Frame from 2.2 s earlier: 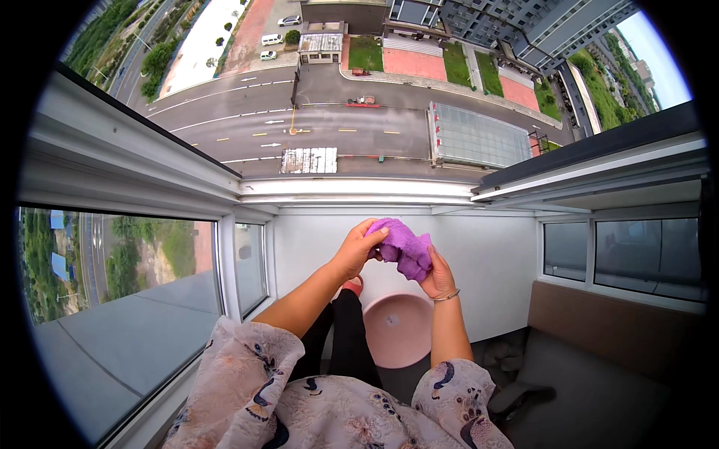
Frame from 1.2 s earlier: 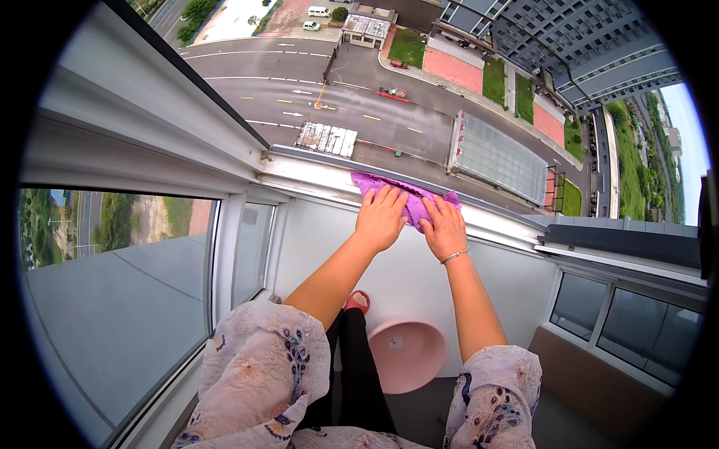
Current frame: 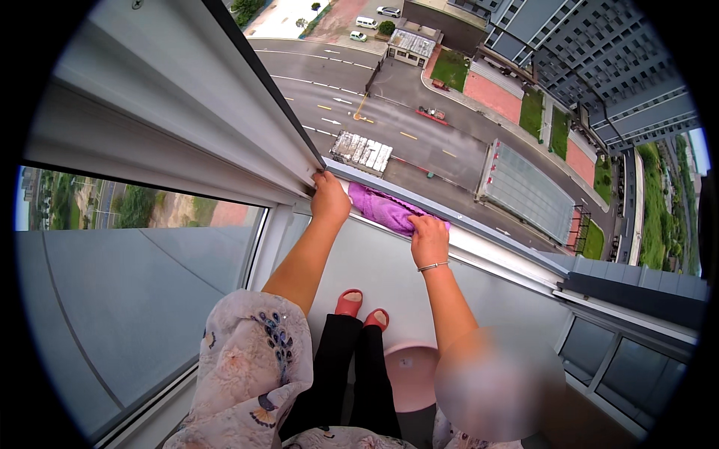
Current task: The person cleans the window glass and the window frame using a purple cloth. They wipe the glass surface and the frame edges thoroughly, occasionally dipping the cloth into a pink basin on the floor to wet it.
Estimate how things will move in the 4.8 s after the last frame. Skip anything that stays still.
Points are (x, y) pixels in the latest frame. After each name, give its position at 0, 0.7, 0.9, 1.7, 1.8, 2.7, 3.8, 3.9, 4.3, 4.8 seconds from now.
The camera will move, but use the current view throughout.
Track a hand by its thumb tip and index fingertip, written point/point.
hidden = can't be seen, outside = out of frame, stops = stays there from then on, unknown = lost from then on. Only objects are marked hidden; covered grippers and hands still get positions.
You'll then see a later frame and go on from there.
purple cloth: (393, 211) (401, 216) (404, 217) (408, 215) (390, 209) (430, 223) (487, 251) (454, 238) (361, 193) (352, 188)
left hand: (340, 189)/(328, 177) (336, 190)/(329, 180) (357, 188)/(350, 170) (398, 227)/(395, 208) (383, 217)/(379, 198) (421, 229)/(408, 216) (473, 267)/(473, 243) (438, 253)/(435, 227) (348, 214)/(342, 188) (345, 200)/(332, 184)
right hand: (419, 232)/(412, 219) (423, 238)/(418, 224) (423, 238)/(420, 224) (420, 242)/(418, 223) (403, 233)/(399, 214) (440, 242)/(446, 229) (495, 263)/(502, 252) (462, 252)/(471, 238) (361, 214)/(364, 198) (356, 213)/(350, 191)

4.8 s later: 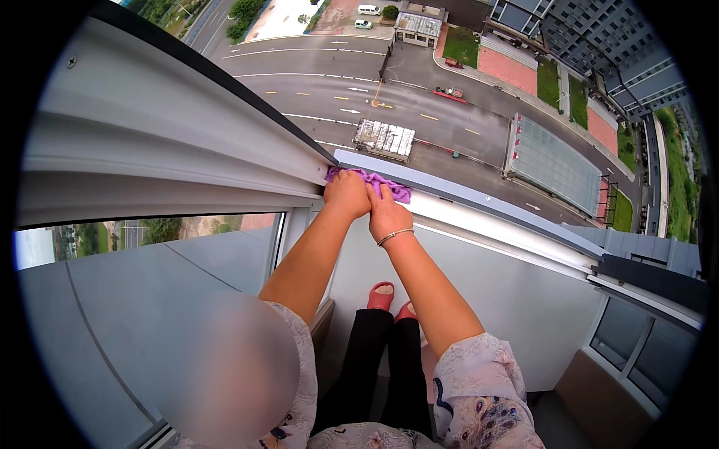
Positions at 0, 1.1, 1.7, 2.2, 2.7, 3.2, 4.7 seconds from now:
purple cloth: (372, 183) (366, 191) (527, 240) (560, 253) (564, 255) (563, 255) (556, 264)
left hand: (366, 197)/(351, 181) (354, 217)/(341, 177) (514, 279)/(519, 242) (545, 289)/(547, 265) (553, 290)/(557, 266) (551, 276)/(554, 262) (532, 288)/(545, 268)
right hand: (379, 209)/(370, 187) (377, 214)/(378, 191) (543, 256)/(551, 242) (572, 261)/(582, 258) (575, 267)/(578, 263) (577, 265)/(577, 265) (560, 282)/(563, 269)

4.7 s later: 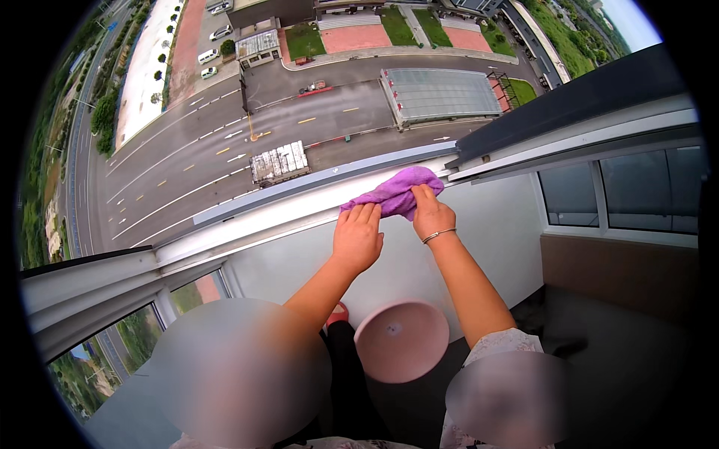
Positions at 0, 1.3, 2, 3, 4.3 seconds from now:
purple cloth: (397, 192) (419, 185) (215, 248) (196, 256) (336, 215)
left hand: (381, 233)/(379, 206) (415, 229)/(405, 194) (205, 275)/(199, 256) (191, 280)/(182, 269) (309, 252)/(307, 226)
right hand: (422, 205)/(416, 190) (449, 201)/(439, 183) (247, 271)/(231, 244) (227, 266)/(214, 251) (357, 234)/(365, 212)

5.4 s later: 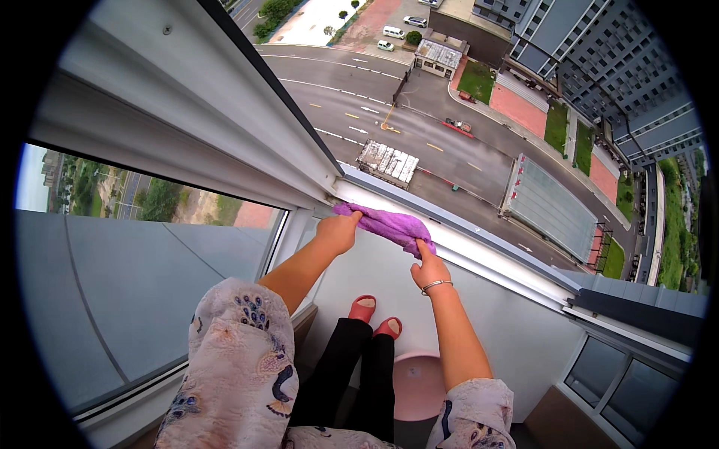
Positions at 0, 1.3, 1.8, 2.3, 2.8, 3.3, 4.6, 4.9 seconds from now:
purple cloth: (390, 226) (367, 213) (370, 214) (398, 230) (385, 223) (387, 223) (377, 222) (367, 225)
left hand: (345, 230)/(356, 213) (330, 223)/(338, 202) (333, 219)/(325, 196) (362, 241)/(352, 213) (358, 235)/(357, 215) (349, 218)/(352, 215) (375, 234)/(370, 219) (354, 226)/(344, 213)
right hand: (417, 265)/(419, 238) (388, 250)/(388, 226) (392, 255)/(390, 227) (415, 263)/(417, 241) (408, 258)/(403, 235) (406, 262)/(410, 239) (410, 245)/(411, 234) (380, 249)/(388, 229)

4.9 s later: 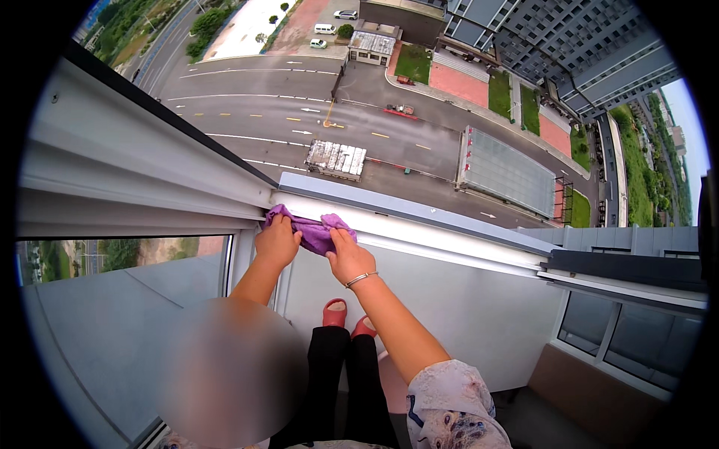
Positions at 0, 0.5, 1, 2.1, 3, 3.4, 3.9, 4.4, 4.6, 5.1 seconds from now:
purple cloth: (312, 232) (312, 233) (309, 229) (310, 234) (310, 228) (311, 230) (294, 223) (314, 231) (295, 218) (431, 254)
left hand: (299, 236)/(287, 225) (295, 240)/(282, 224) (297, 239)/(284, 216) (289, 237)/(275, 221) (294, 240)/(279, 221) (310, 244)/(295, 227) (294, 237)/(278, 221) (300, 244)/(285, 230) (290, 236)/(277, 220) (417, 273)/(409, 250)
right hand: (330, 254)/(334, 232) (342, 255)/(340, 234) (334, 256)/(333, 232) (337, 266)/(339, 237) (339, 267)/(341, 237) (336, 263)/(331, 231) (310, 259)/(306, 227) (326, 258)/(326, 229) (305, 249)/(300, 223) (457, 277)/(459, 256)

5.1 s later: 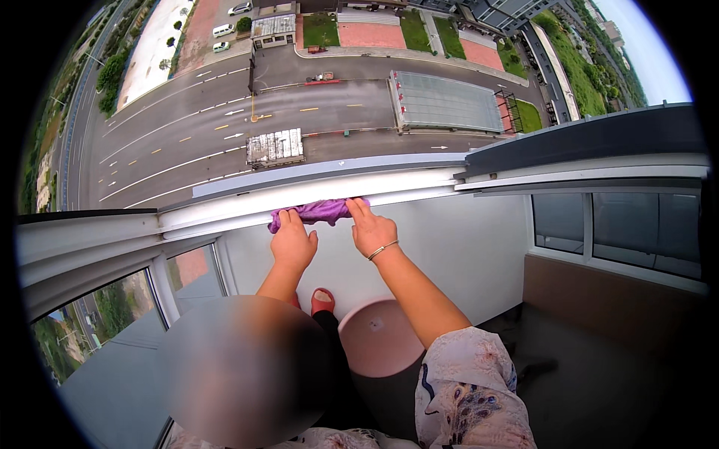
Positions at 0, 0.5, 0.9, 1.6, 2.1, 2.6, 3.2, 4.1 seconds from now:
purple cloth: (321, 211) (424, 196) (414, 206) (397, 192) (378, 190) (405, 184) (420, 176) (353, 190)
left hand: (313, 236)/(296, 216) (403, 219)/(407, 199) (371, 213)/(377, 207) (346, 189)/(352, 187) (353, 202)/(352, 181) (395, 212)/(392, 184) (417, 211)/(417, 180) (348, 216)/(334, 193)
right hand: (362, 225)/(354, 202) (442, 206)/(442, 188) (452, 211)/(452, 205) (448, 184)/(444, 179) (405, 185)/(412, 176) (422, 192)/(431, 176) (430, 189)/(446, 176) (379, 192)/(391, 176)

